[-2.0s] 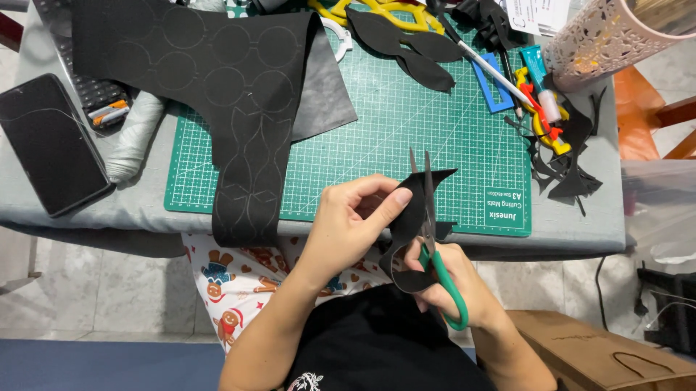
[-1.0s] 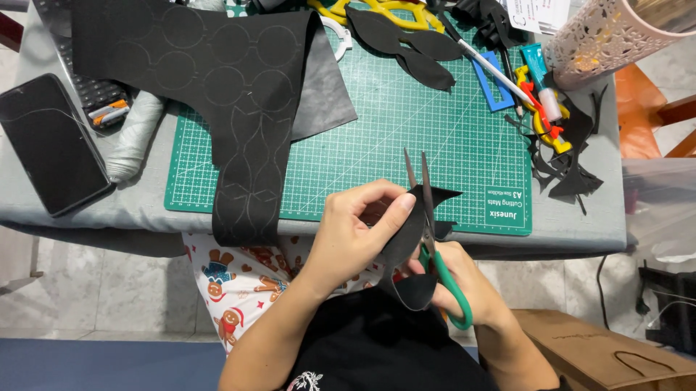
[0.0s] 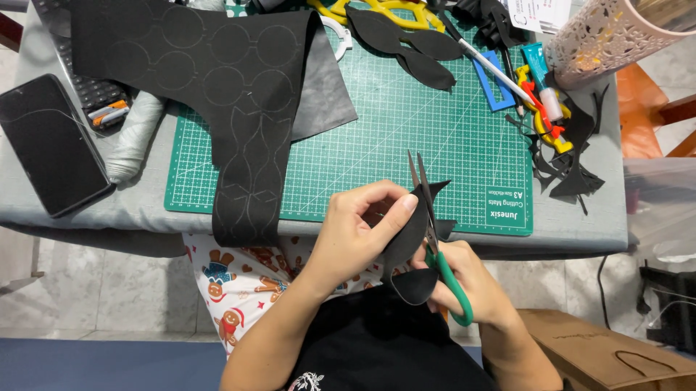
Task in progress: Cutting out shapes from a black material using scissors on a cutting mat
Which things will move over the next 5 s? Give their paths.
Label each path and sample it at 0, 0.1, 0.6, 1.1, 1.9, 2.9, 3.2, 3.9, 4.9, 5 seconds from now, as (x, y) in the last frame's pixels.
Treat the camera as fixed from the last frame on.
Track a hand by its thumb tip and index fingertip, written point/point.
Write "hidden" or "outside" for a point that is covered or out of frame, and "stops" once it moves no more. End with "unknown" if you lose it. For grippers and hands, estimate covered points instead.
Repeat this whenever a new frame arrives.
green-handled scissors: (434, 245) (433, 241) (442, 190) (444, 141) (468, 159) (535, 241) (535, 241) (472, 217) (273, 143) (240, 131)
black bow-shaped cutout: (402, 244) (406, 244) (428, 190) (405, 61) (404, 51) stops
large black sheet with traced outlines: (234, 80) (234, 80) (234, 80) (234, 80) (234, 80) (234, 80) (234, 80) (234, 80) (217, 114) (206, 124)
wavy black offcut strip: hidden hidden hidden (412, 142) (422, 142) (466, 177) (677, 45) hidden hidden hidden
jagged black scrap: (445, 228) (445, 228) (445, 228) (445, 228) (388, 214) (489, 209) (676, 86) hidden hidden hidden
left hand: (413, 201)/(413, 216) (418, 201)/(418, 216) (437, 148)/(437, 162) outside (373, 218)/(361, 200) (445, 209)/(460, 193) (316, 275)/(316, 263) (301, 281)/(303, 268) (228, 286)/(231, 241) (227, 293)/(232, 241)
right hand: (415, 277)/(429, 282) (412, 273)/(421, 276) (410, 226)/(415, 230) (409, 174)/(421, 183) (433, 185)/(438, 192) (420, 174)/(403, 163) (615, 72)/(631, 65) (528, 227)/(534, 204) (337, 159)/(346, 164) (305, 146)/(305, 146)

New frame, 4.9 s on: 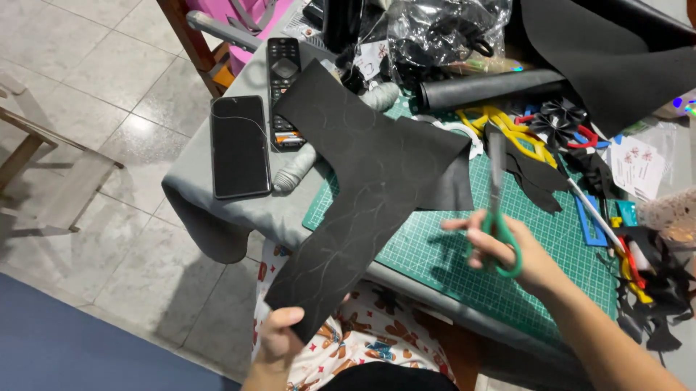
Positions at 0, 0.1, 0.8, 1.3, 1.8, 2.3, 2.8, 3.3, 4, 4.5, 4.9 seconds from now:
green-handled scissors: (495, 209) (469, 192) (433, 265) (390, 304) (384, 313) (372, 309) (380, 315) (382, 316) (378, 297) (348, 275) (345, 277)
large black sheet with traced outlines: (378, 163) (369, 168) (363, 189) (368, 202) (364, 210) (373, 211) stops
left hand: (319, 303)/(329, 264) (320, 308)/(332, 264) (348, 261)/(371, 269) (357, 276)/(379, 281) (354, 284)/(374, 291) (356, 298)/(358, 280) (355, 300)/(352, 278) (354, 304)/(353, 283) (349, 302)/(352, 282) (348, 300)/(352, 277) (358, 307)/(359, 287)
right hand: (467, 230)/(469, 237) (446, 211)/(438, 211) (434, 303)/(432, 309) (403, 335)/(410, 347) (390, 350)/(407, 356) (392, 342)/(393, 353) (390, 353)/(397, 357) (386, 354)/(400, 359) (407, 325)/(424, 346) (388, 303)/(413, 312) (383, 302)/(406, 314)

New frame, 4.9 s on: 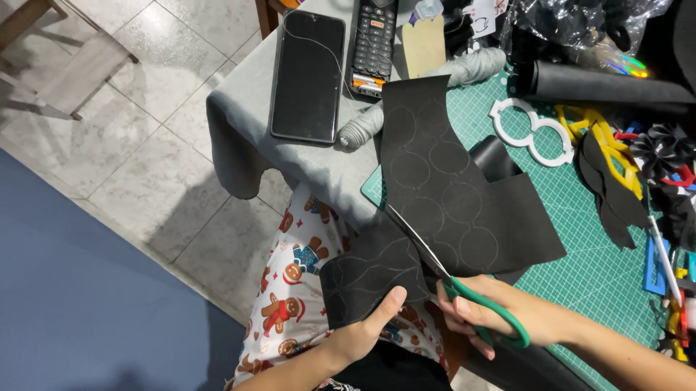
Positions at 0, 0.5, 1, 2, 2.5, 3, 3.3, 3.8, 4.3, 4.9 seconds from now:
green-handled scissors: (447, 278) (443, 276) (470, 241) (652, 310) (576, 369) (589, 368) (585, 367) (581, 371) (581, 377) (596, 375)
black piece with traced bow outlines: hidden hidden (369, 276) (528, 242) (562, 235) (579, 252) (579, 256) (593, 267) (593, 269) (599, 282)
left hand: (400, 292)/(400, 268) (399, 291)/(406, 277) (402, 296)/(405, 262) (560, 304)/(537, 284) (585, 289)/(570, 270) (595, 306)/(578, 295) (597, 309)/(580, 294) (599, 320)/(591, 268) (599, 323)/(592, 269) (606, 334)/(599, 273)
right hand: (454, 305)/(463, 318) (443, 305)/(462, 318) (460, 284)/(481, 285) (577, 299)/(606, 320) outside/(529, 387) outside/(540, 382) outside/(537, 383) outside/(534, 387) outside outside/(545, 388)

